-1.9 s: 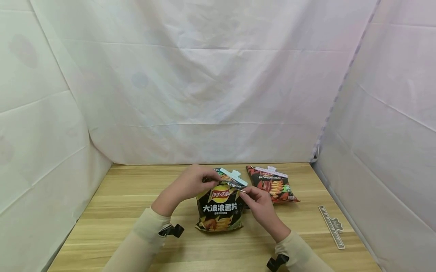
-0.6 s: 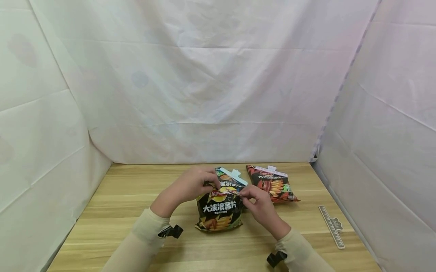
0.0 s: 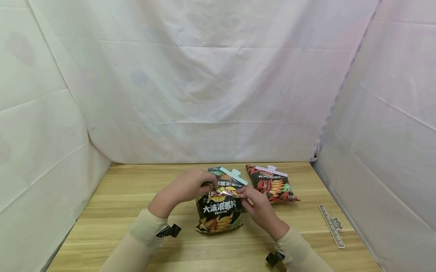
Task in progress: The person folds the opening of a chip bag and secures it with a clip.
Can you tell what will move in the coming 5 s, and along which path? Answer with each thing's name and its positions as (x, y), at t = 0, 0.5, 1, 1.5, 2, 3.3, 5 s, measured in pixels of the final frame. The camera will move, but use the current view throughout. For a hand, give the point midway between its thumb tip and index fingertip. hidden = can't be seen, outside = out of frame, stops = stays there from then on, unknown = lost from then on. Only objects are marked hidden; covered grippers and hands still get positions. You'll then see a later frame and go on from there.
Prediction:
right hand: (240, 200) (238, 202) (239, 204) (233, 202) (234, 200) (238, 201) (339, 229)

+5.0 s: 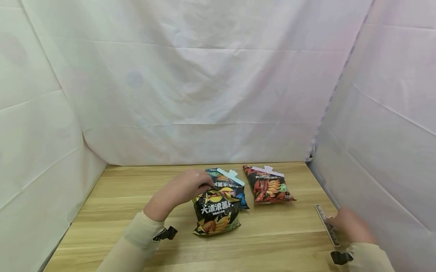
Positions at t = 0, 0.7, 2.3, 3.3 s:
silver metal bag clip: (328, 224) (327, 224) (318, 203) hidden
right hand: (335, 227) (333, 227) (326, 200) unknown

